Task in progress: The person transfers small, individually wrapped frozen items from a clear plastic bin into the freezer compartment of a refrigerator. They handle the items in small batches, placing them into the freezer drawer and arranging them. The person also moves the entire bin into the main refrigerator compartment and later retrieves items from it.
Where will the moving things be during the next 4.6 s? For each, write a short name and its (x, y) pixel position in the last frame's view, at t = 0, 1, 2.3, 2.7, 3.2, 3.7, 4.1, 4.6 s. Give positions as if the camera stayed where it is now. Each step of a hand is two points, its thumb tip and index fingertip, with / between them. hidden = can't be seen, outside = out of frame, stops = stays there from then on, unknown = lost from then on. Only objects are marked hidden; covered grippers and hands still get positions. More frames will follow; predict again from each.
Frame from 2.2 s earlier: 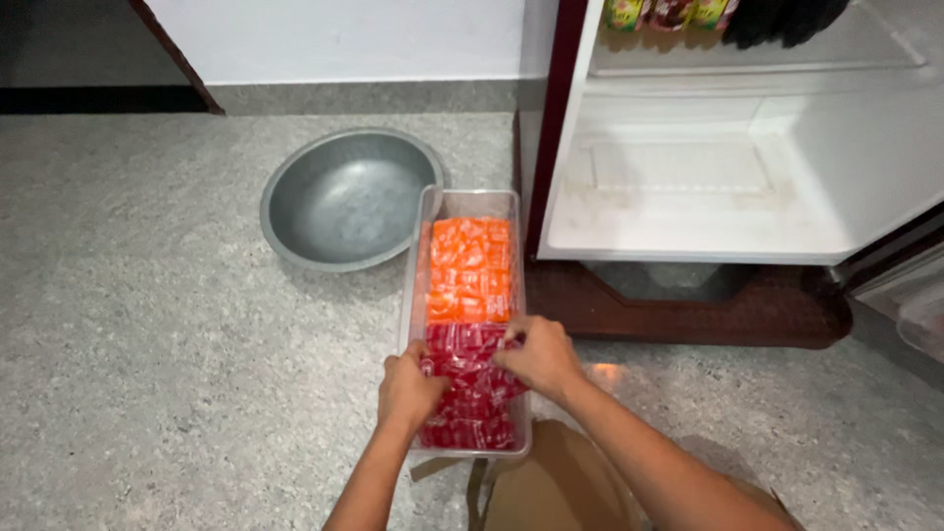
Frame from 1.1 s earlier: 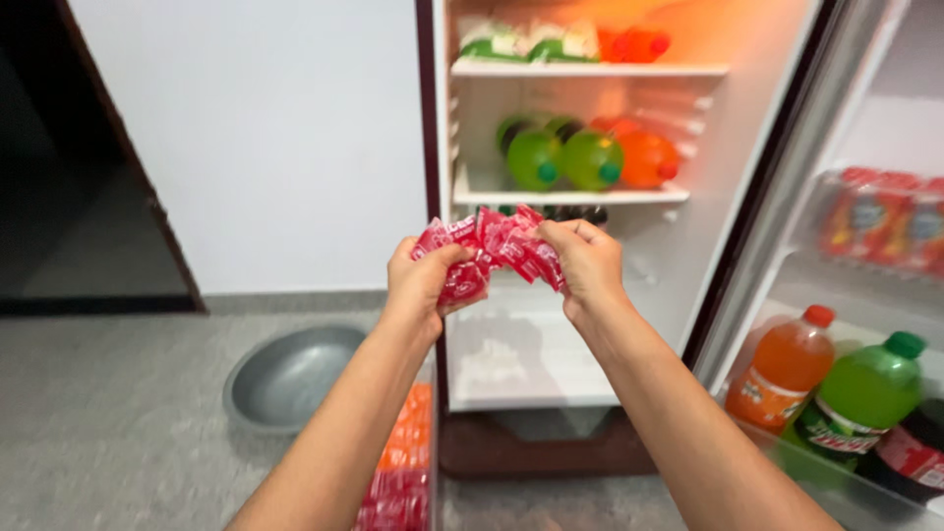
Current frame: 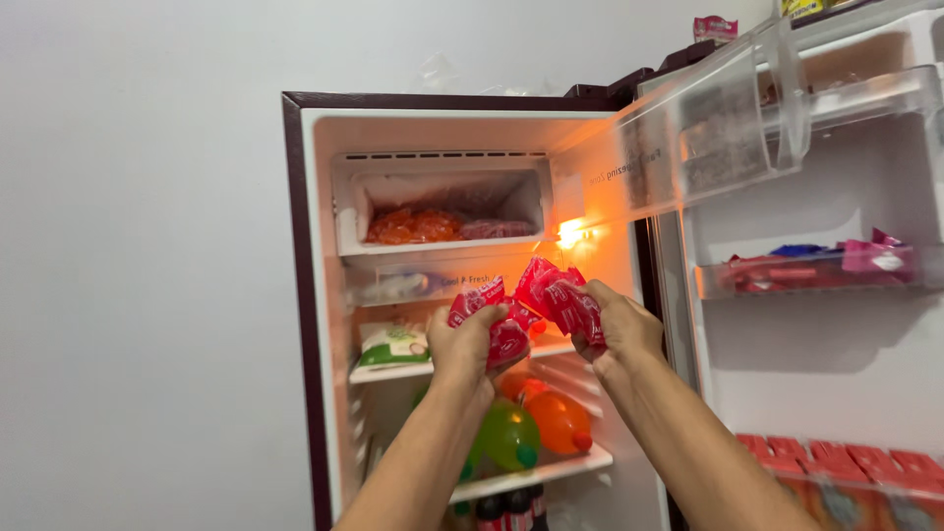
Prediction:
bunch of red ice candy packets: (527, 310) (495, 202) (469, 215) (467, 221) (464, 208) (483, 209) (489, 215) (485, 217)
left hand: (504, 307)/(482, 303) (480, 194)/(470, 196) (467, 204)/(458, 209) (468, 208)/(459, 213) (463, 196)/(455, 204) (479, 197)/(471, 192) (487, 220)/(485, 206) (479, 216)/(474, 204)
right hand: (585, 286)/(587, 290) (533, 191)/(534, 198) (489, 214)/(497, 201) (484, 218)/(481, 215) (474, 198)/(476, 197) (495, 203)/(496, 199) (501, 225)/(500, 213) (487, 236)/(494, 219)

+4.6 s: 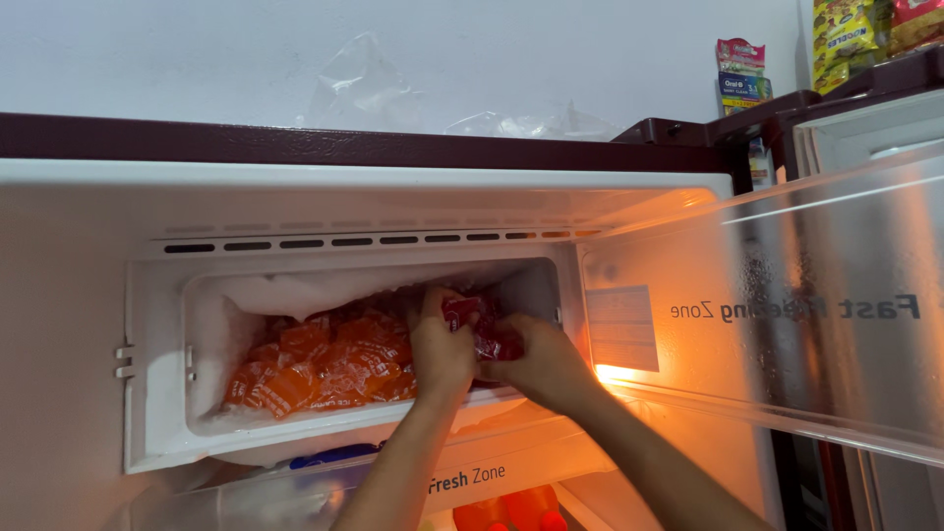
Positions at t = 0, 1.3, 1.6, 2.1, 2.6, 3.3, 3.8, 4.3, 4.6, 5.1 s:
bunch of red ice candy packets: (479, 326) (478, 305) (479, 305) (482, 318) (478, 314) (464, 312) (465, 300) (467, 320) stops
left hand: (467, 321)/(458, 298) (464, 324)/(470, 287) (467, 331)/(470, 276) (464, 329)/(472, 305) (473, 357)/(470, 318) (474, 339)/(455, 320) (473, 343)/(471, 327) (485, 400)/(473, 361) (483, 393)/(473, 369) (498, 408)/(484, 352)
right hand: (483, 371)/(497, 330) (479, 322)/(486, 320) (493, 320)/(492, 286) (520, 335)/(504, 303) (492, 351)/(497, 341) (486, 340)/(488, 344) (486, 330)/(478, 311) (500, 391)/(501, 372) (498, 384)/(496, 367) (510, 415)/(518, 351)

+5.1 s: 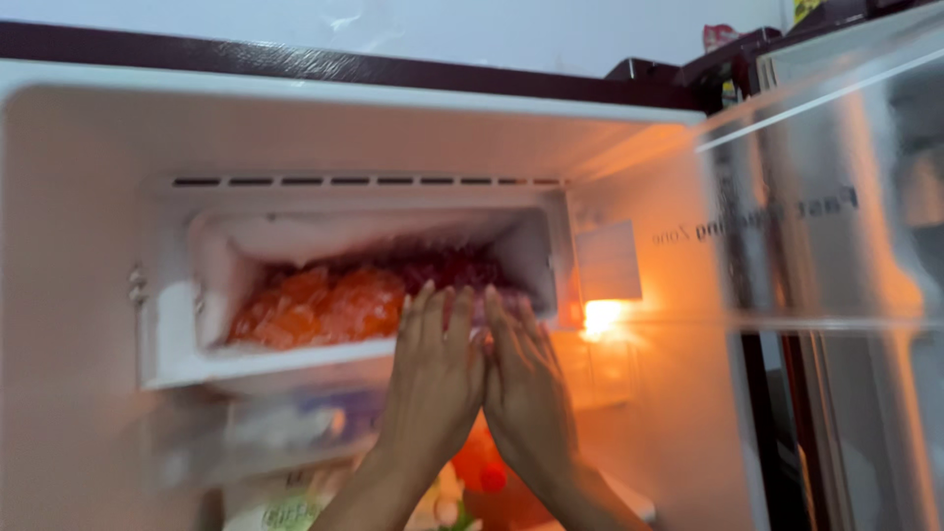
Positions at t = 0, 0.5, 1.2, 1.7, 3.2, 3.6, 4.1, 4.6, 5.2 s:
left hand: (476, 343)/(464, 295) outside unknown
right hand: (487, 347)/(493, 294) outside unknown

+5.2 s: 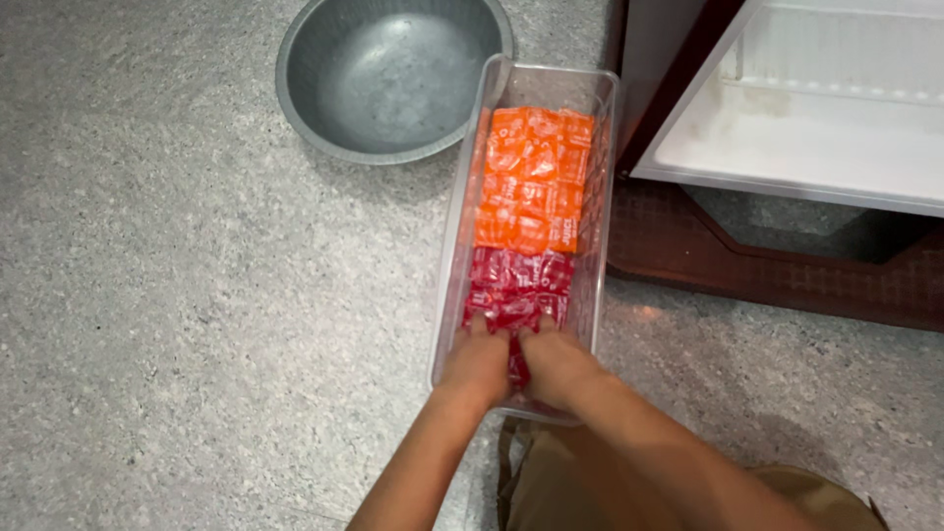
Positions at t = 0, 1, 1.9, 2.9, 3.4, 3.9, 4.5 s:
bunch of red ice candy packets: hidden hidden hidden (508, 320) (525, 330) (641, 353) hidden
left hand: (512, 391)/(505, 336) (502, 368)/(502, 328) (494, 366)/(494, 332) (481, 340)/(489, 310) (475, 303)/(505, 304) (544, 239)/(664, 239) unknown
right hand: (521, 392)/(521, 332) (525, 363)/(535, 326) (510, 366)/(507, 330) (519, 329)/(529, 288) (537, 312)/(532, 288) (590, 388)/(587, 309) unknown

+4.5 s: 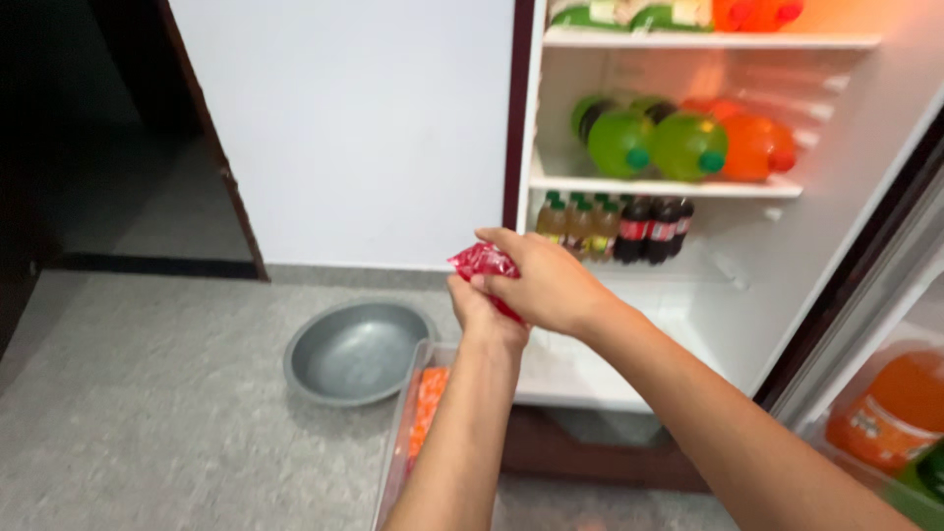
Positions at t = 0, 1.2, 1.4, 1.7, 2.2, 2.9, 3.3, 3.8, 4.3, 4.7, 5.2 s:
bunch of red ice candy packets: (487, 273) outside outside outside outside outside outside outside outside outside outside
left hand: (455, 273)/(493, 246) outside outside outside outside outside outside outside outside outside outside
right hand: (480, 281)/(481, 234) outside outside outside outside outside outside outside outside outside outside

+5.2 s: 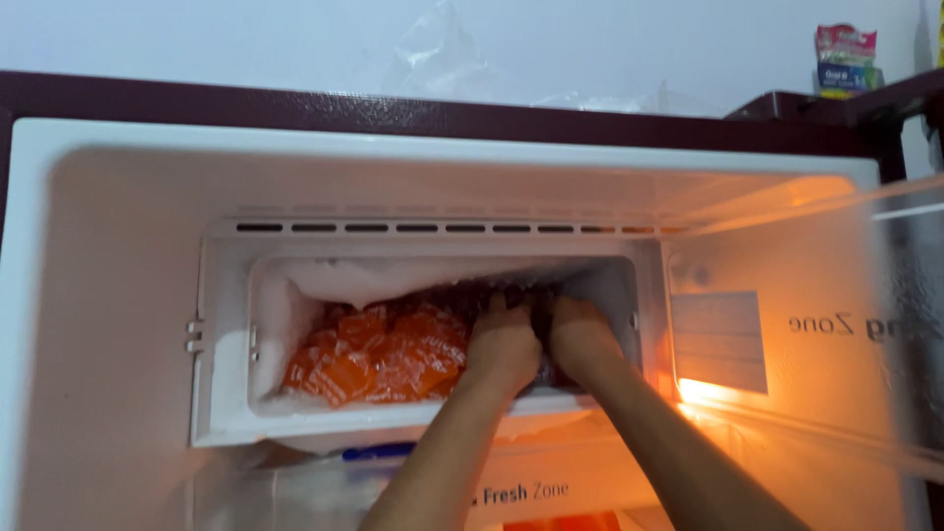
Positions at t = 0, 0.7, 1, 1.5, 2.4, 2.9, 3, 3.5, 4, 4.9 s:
bunch of red ice candy packets: (537, 307) (548, 311) (532, 309) (525, 310) (537, 344) hidden hidden hidden hidden hidden
left hand: (523, 338)/(526, 320) (516, 340)/(524, 320) (543, 340)/(531, 344) (535, 345)/(521, 348) (559, 414)/(561, 384) outside unknown
right hand: (546, 318)/(546, 320) (588, 325)/(571, 298) (559, 332)/(572, 347) (547, 355)/(554, 351) (572, 423)/(573, 365) outside outside unknown

